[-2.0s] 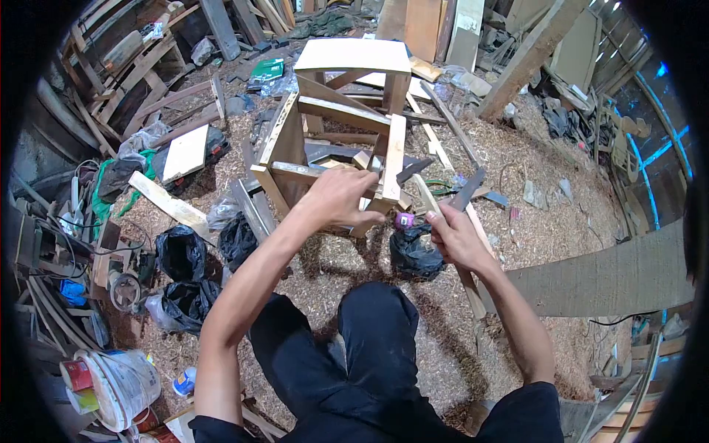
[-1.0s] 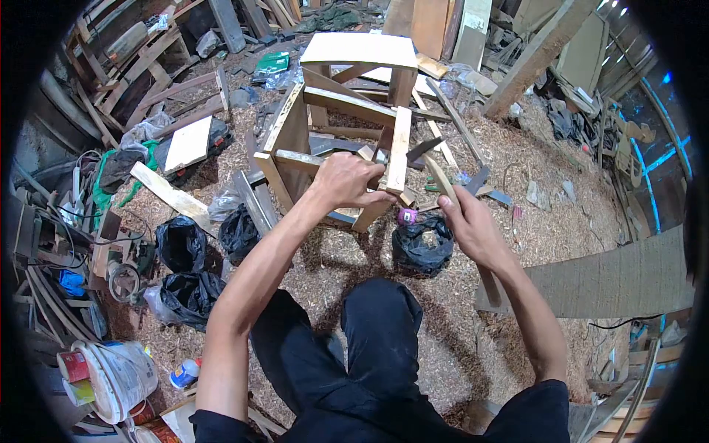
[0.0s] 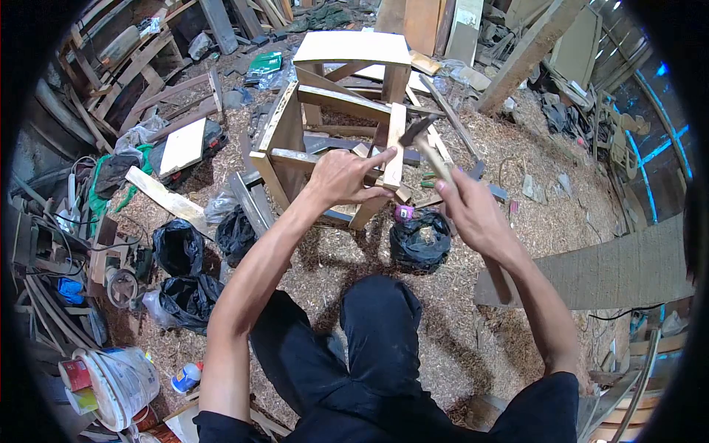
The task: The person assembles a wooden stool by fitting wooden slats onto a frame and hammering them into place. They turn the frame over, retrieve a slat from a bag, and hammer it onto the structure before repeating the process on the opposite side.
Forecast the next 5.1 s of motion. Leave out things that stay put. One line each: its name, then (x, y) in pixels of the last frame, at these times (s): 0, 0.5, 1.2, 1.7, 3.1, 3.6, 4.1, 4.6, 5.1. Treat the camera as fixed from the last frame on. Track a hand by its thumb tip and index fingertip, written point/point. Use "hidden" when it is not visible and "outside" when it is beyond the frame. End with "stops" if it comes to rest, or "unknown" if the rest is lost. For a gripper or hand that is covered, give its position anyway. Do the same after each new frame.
wooden-handled hammer: (444, 174) (430, 188) (447, 175) (429, 191) (443, 160) (435, 174) (450, 154) (428, 150) (420, 156)
left hand: (389, 198)/(388, 154) (388, 198)/(389, 154) (390, 197)/(393, 146) (388, 195)/(392, 147) (386, 192)/(389, 144) (386, 191)/(388, 144) (387, 192)/(392, 141) (386, 198)/(360, 170) (390, 197)/(364, 168)
right hand: (440, 185)/(446, 197) (432, 196)/(440, 202) (439, 188)/(443, 200) (430, 196)/(438, 203) (440, 175)/(444, 185) (435, 181)/(441, 189) (450, 161)/(456, 169) (436, 155)/(439, 168) (427, 150)/(438, 160)

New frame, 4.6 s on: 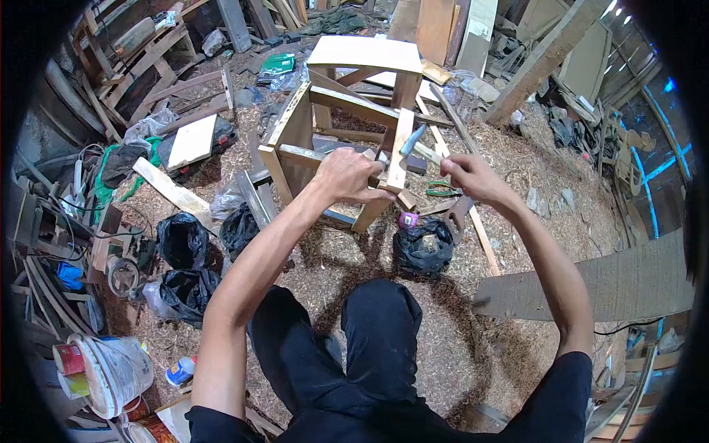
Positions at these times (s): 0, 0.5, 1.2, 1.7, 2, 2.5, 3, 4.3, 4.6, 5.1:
wooden-handled hammer: (435, 158) (427, 164) (426, 162) (429, 166) (429, 163) (446, 173) (428, 193) (460, 173) (438, 184) (445, 180)
right hand: (443, 163)/(446, 177) (434, 158)/(445, 169) (431, 170)/(434, 179) (435, 168)/(441, 180) (436, 167)/(438, 174) (446, 188)/(440, 162) (445, 217)/(436, 179) (465, 191)/(461, 150) (451, 208)/(445, 171) (456, 197)/(455, 163)

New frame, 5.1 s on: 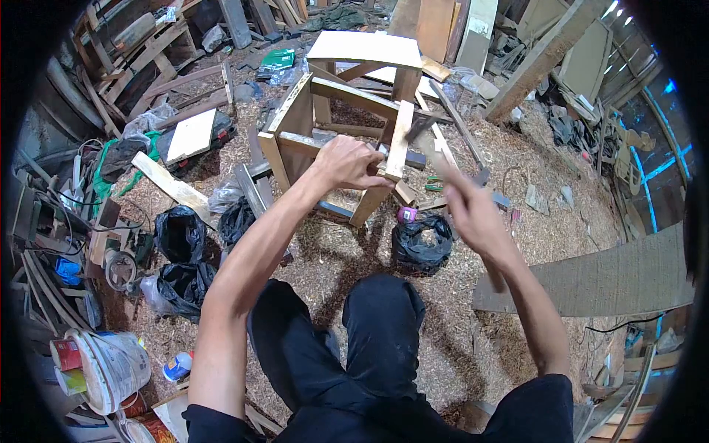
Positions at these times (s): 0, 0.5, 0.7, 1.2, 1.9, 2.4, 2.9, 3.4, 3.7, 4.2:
wooden-handled hammer: (445, 169) (425, 178) (460, 152) (432, 178) (434, 178) (459, 165) (426, 176) (451, 158) (441, 167) (462, 169)
right hand: (456, 187)/(455, 153) (439, 196)/(431, 169) (459, 174)/(454, 146) (447, 195)/(438, 163) (449, 198)/(438, 164) (460, 191)/(458, 157) (440, 196)/(432, 163) (450, 193)/(443, 161) (454, 194)/(444, 159) (458, 194)/(461, 156)

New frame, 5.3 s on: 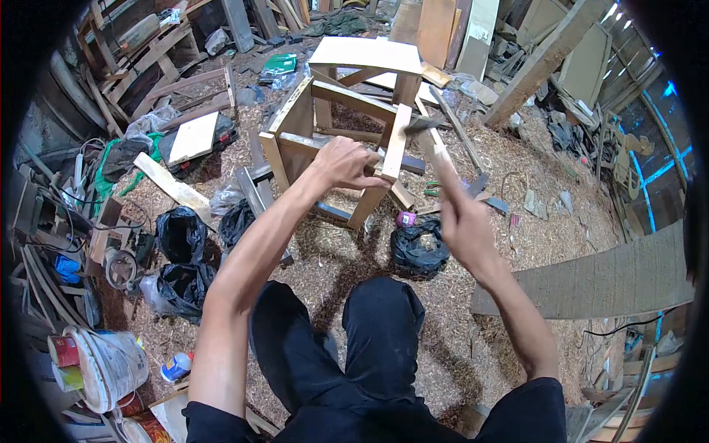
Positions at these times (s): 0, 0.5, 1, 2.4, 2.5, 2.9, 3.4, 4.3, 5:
wooden-handled hammer: (442, 173) (421, 183) (415, 185) (418, 159) (418, 158) (417, 159) (383, 166) (384, 147) (384, 155)
wooden stool frame: (337, 140) (337, 138) (336, 139) (333, 146) (333, 147) (328, 150) (314, 133) (325, 128) (317, 130)
left hand: (385, 190)/(375, 162) (386, 189)/(370, 163) (385, 190)/(371, 164) (287, 124)/(276, 107) (287, 125)/(278, 107) (287, 118)/(282, 97) (306, 77)/(308, 61) (283, 154)/(275, 117) (305, 157)/(294, 113)
right hand: (443, 200)/(443, 155) (441, 213)/(428, 173) (434, 208)/(432, 166) (413, 131)/(411, 133) (410, 138)/(413, 135) (404, 161)/(409, 158) (355, 168)/(370, 161) (355, 152)/(374, 140) (354, 156)/(374, 155)

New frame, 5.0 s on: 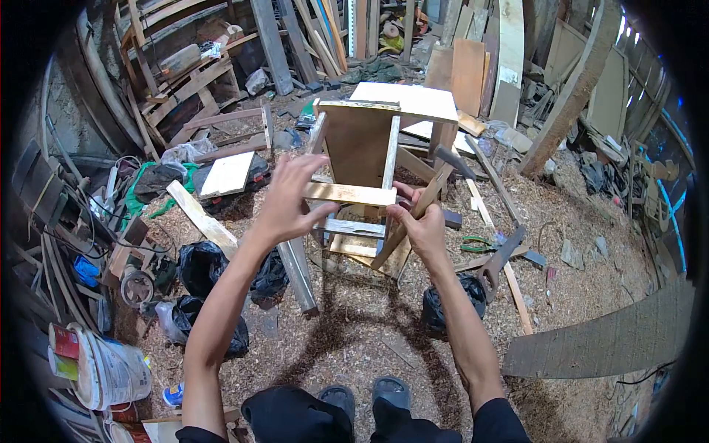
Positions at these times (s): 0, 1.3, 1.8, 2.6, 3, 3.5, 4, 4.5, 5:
wooden-handled hammer: (420, 207) (282, 251) (197, 270) (213, 276) (214, 273) (221, 246) (419, 185) (418, 192) (416, 190)
left hand: (335, 206)/(325, 157) (205, 239)/(203, 231) (200, 291)/(203, 285) (210, 287)/(211, 287) (209, 283)/(207, 281) (220, 266)/(217, 258) (326, 183)/(337, 164) (377, 178)/(374, 174) (377, 192)/(375, 187)
right hand: (388, 207)/(410, 207) (280, 262)/(282, 254) (202, 279)/(201, 276) (221, 282)/(217, 275) (217, 280)/(217, 275) (224, 256)/(227, 252) (398, 191)/(401, 190) (399, 197)/(404, 194) (398, 198)/(402, 193)

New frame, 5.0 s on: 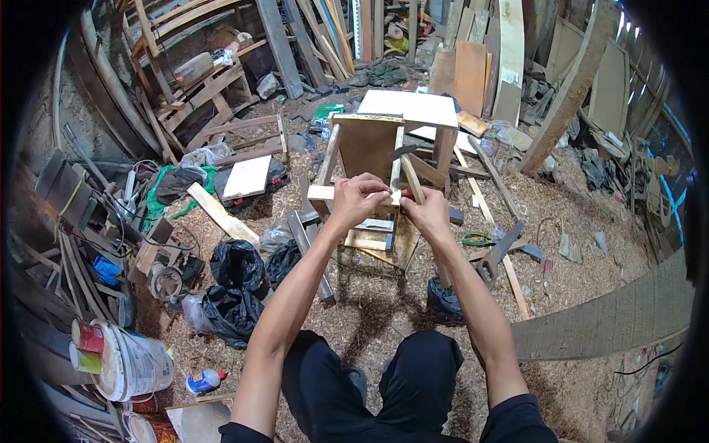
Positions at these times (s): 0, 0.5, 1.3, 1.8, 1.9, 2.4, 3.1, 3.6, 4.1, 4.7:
wooden-handled hammer: (418, 193) (416, 192) (425, 210) (419, 213) (421, 209) (418, 211) (417, 214) (423, 205) (418, 211) (421, 211)
right hand: (403, 200)/(406, 195) (403, 200)/(407, 194) (428, 221)/(430, 208) (422, 224)/(425, 216) (422, 223)/(425, 215) (421, 224)/(423, 217) (423, 220)/(427, 217) (424, 217)/(426, 210) (420, 226)/(423, 218) (420, 223)/(424, 218)

